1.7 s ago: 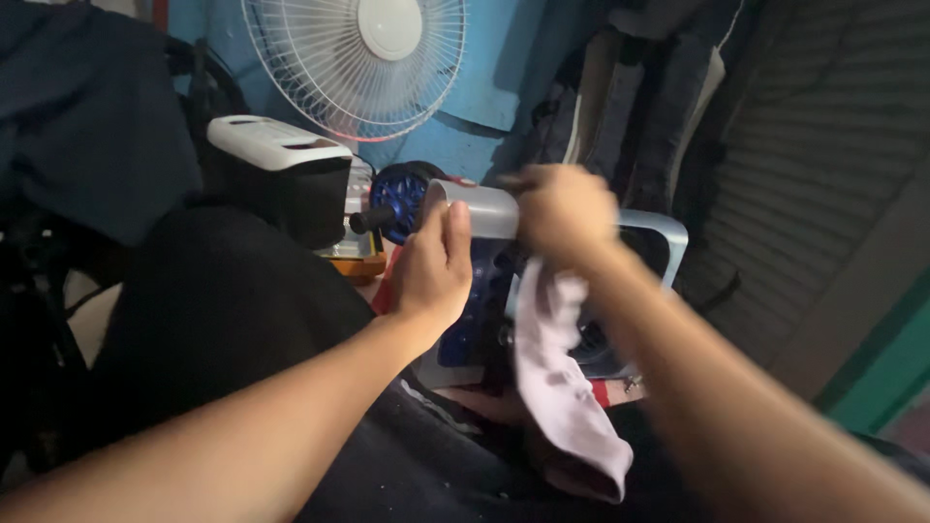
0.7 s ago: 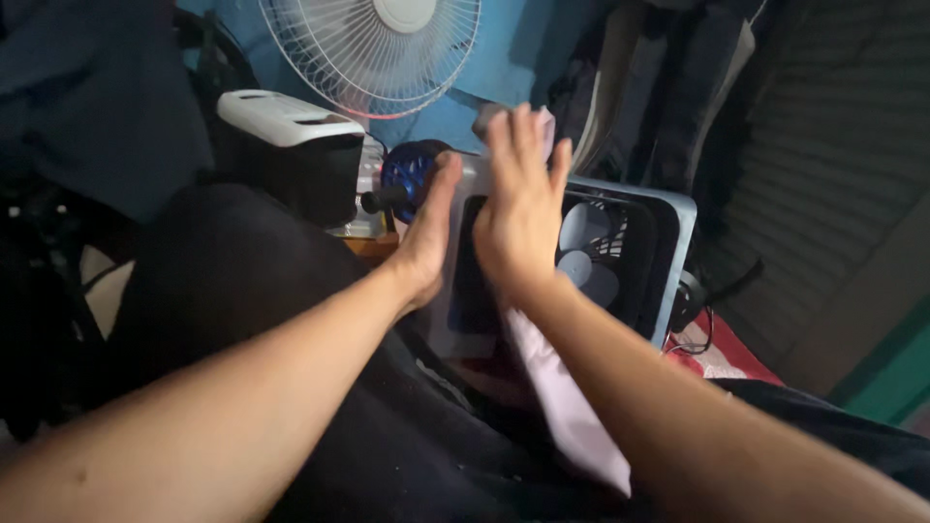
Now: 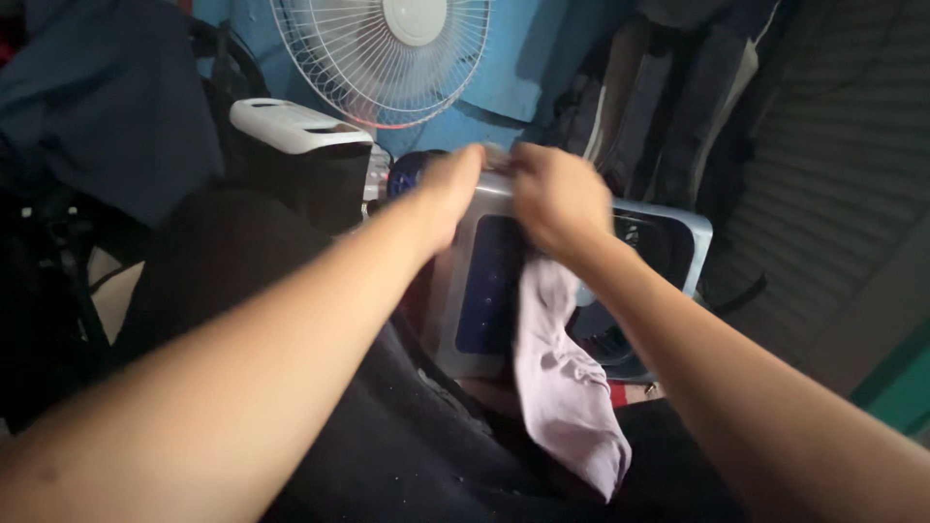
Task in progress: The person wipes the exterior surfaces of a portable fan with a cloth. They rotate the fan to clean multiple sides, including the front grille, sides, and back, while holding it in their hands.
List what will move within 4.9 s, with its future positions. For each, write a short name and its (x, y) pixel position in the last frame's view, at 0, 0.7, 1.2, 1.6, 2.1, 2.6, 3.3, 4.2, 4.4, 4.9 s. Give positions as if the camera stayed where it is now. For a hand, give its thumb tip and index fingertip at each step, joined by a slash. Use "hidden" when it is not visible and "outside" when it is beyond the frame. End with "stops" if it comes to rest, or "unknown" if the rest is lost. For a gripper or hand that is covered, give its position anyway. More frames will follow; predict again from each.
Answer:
navy and white portable fan with brown strap: (564, 282) (549, 295) (533, 313) (559, 292) (565, 289) (582, 304) (578, 310) (540, 290) stops
pale pink cloth: (555, 356) (605, 383) (593, 417) (571, 400) (538, 418) (568, 384) (545, 395) (578, 399) (581, 391) (605, 403)
left hand: (475, 155)/(480, 173) (491, 238)/(482, 261) (453, 276)/(468, 283) (472, 250)/(491, 257) (469, 258)/(481, 269) (473, 235)/(487, 246) (461, 233)/(464, 259) (493, 250)/(497, 267) (497, 258)/(501, 275) (500, 261)/(504, 276)
right hand: (541, 182)/(530, 177) (630, 261)/(631, 266) (614, 339)/(594, 310) (522, 238)/(527, 223) (500, 256)/(511, 266) (490, 226)/(506, 228) (477, 198)/(489, 170) (570, 281)/(575, 270) (560, 272)/(575, 268) (589, 275)/(597, 268)

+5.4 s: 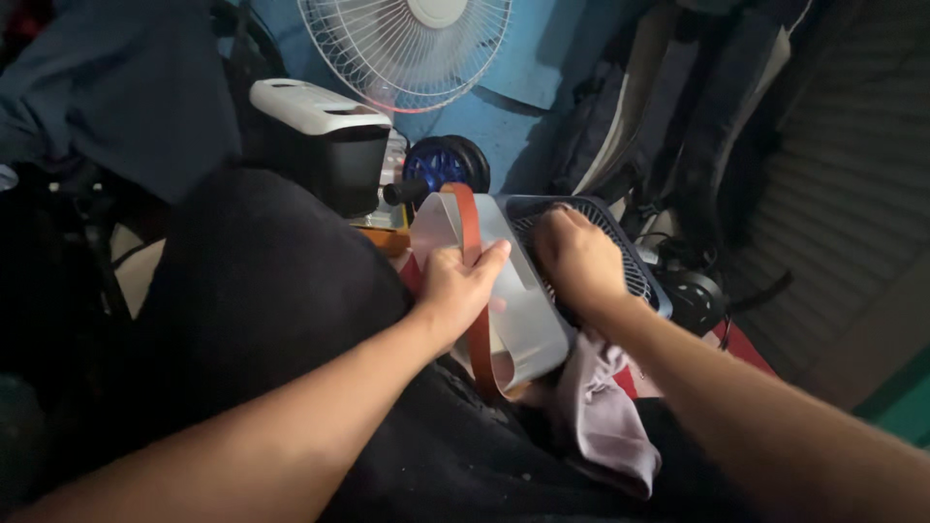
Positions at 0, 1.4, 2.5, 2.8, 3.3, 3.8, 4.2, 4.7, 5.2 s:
navy and white portable fan with brown strap: (530, 279) (567, 248) (567, 256) (548, 253) (532, 250) (580, 199) (557, 213) (519, 213) (577, 227)
pale pink cloth: (599, 392) (597, 323) (584, 331) (629, 342) (621, 334) (669, 265) (655, 296) (615, 295) (647, 300)
left hand: (508, 243)/(511, 261) (510, 158)/(508, 207) (491, 138)/(508, 150) (496, 159)/(504, 167) (478, 154)/(492, 162) (433, 186)/(440, 199) (647, 175)/(619, 70) (515, 185)/(485, 106) (626, 207)/(590, 125)
right hand: (558, 217)/(570, 214) (543, 141)/(567, 140) (544, 138)/(561, 140) (620, 170)/(647, 175) (631, 172)/(665, 177) (718, 37)/(754, 27) (673, 74)/(694, 76) (591, 81)/(618, 90) (660, 35)/(684, 39)

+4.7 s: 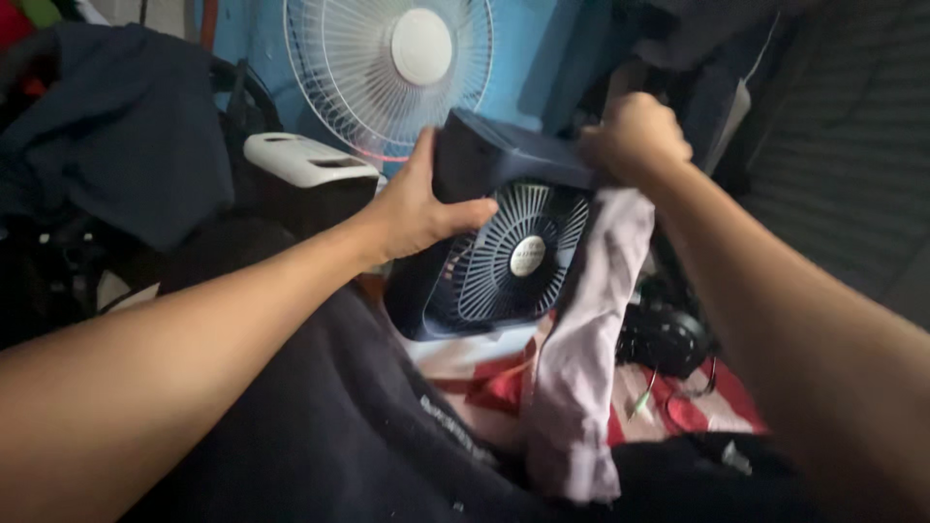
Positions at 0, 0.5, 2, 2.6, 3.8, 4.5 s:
navy and white portable fan with brown strap: (494, 240) (548, 252) (544, 261) (544, 258) (535, 261) (554, 255)
pale pink cloth: (593, 320) (624, 324) (618, 296) (633, 293) (641, 288) (620, 362)
left hand: (487, 213)/(461, 142) (591, 233)/(558, 159) (575, 225)/(571, 188) (579, 232)/(580, 184) (556, 217)/(556, 180) (638, 196)/(646, 148)
right hand: (560, 120)/(587, 128) (619, 80)/(643, 84) (569, 117)/(597, 118) (588, 113)/(626, 112) (592, 126)/(618, 117) (664, 217)/(661, 224)

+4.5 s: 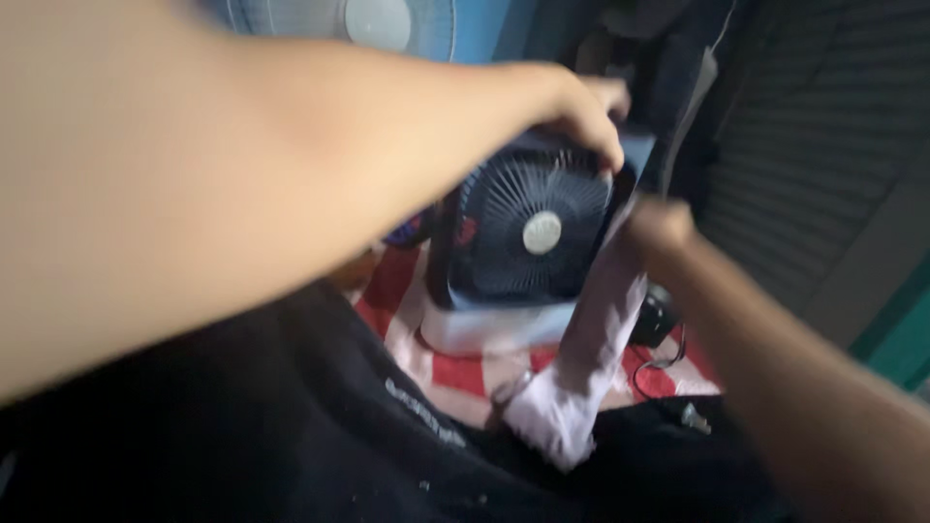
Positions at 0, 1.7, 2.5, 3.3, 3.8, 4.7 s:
navy and white portable fan with brown strap: (523, 240) (485, 232) (480, 219) (527, 276) (502, 295) (532, 274)
pale pink cloth: (596, 341) (540, 304) (538, 305) (564, 374) (540, 413) (618, 378)
left hand: (600, 175)/(607, 127) (514, 193)/(572, 65) (479, 185)/(526, 96) (498, 282)/(503, 173) (464, 276)/(474, 301) (471, 301)/(395, 232)
right hand: (631, 195)/(628, 203) (613, 108)/(606, 134) (582, 108)/(583, 124) (575, 214)/(585, 224) (587, 289)/(593, 313) (654, 212)/(662, 223)

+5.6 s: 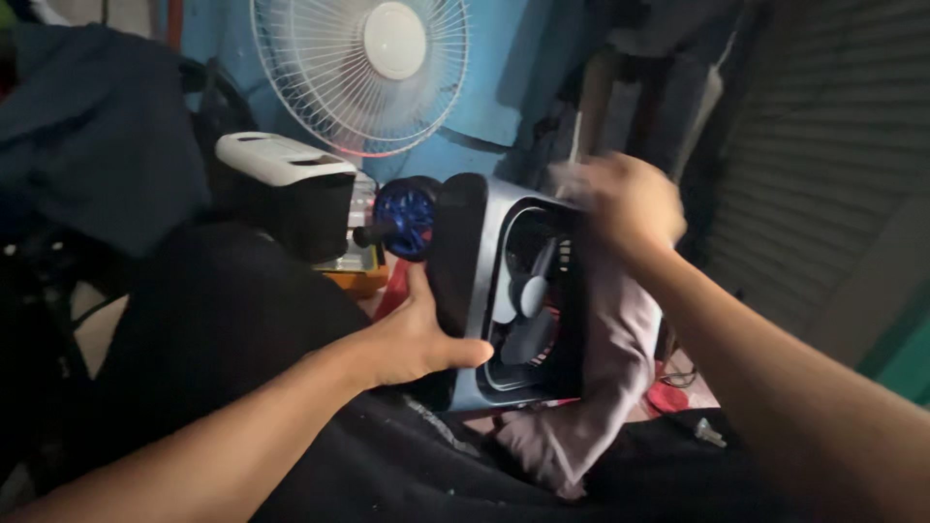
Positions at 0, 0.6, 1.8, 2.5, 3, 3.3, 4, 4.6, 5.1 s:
navy and white portable fan with brown strap: (541, 293) (544, 298) (541, 321) (542, 319) (553, 321) (548, 310) (538, 312) (531, 307) (538, 247)
pale pink cloth: (613, 349) (580, 324) (586, 371) (607, 380) (627, 383) (586, 357) (614, 372) (583, 403) (617, 288)
left hand: (484, 354)/(417, 247) (492, 381)/(435, 242) (498, 324)/(424, 224) (500, 321)/(453, 231) (514, 341)/(444, 221) (501, 319)/(427, 225) (503, 308)/(441, 220) (588, 226)/(543, 208) (556, 190)/(509, 149)
right hand: (592, 179)/(606, 170) (517, 162)/(517, 140) (491, 207)/(526, 197) (608, 223)/(635, 220) (598, 215)/(627, 212) (554, 215)/(576, 214) (545, 209)/(586, 212) (642, 277)/(643, 296) (643, 59)/(644, 73)

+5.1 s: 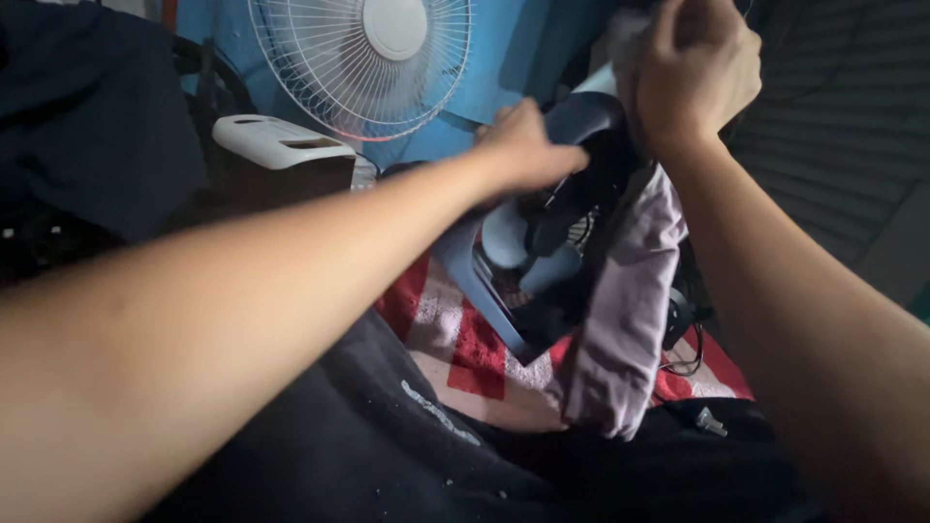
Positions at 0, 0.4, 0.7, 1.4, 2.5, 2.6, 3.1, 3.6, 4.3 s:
navy and white portable fan with brown strap: (555, 225) (539, 228) (539, 222) (533, 225) (580, 249) (588, 256) (550, 227) (534, 228) (534, 219)
pale pink cloth: (636, 269) (613, 314) (616, 305) (637, 291) (685, 324) (683, 336) (667, 275) (646, 296) (655, 252)
left hand: (576, 166)/(528, 123) (538, 202)/(485, 149) (534, 211)/(469, 153) (524, 220)/(477, 159) (586, 153)/(544, 130) (594, 167)/(542, 148) (602, 237)/(587, 135) (593, 215)/(562, 100) (570, 162)/(523, 89)
right hand: (676, 24)/(675, 40) (662, 83)/(650, 100) (665, 140)/(652, 139) (663, 79)/(663, 104) (729, 99)/(717, 141) (713, 117)/(718, 157) (609, 67)/(627, 71) (550, 101)/(551, 118) (750, 8)/(746, 32)

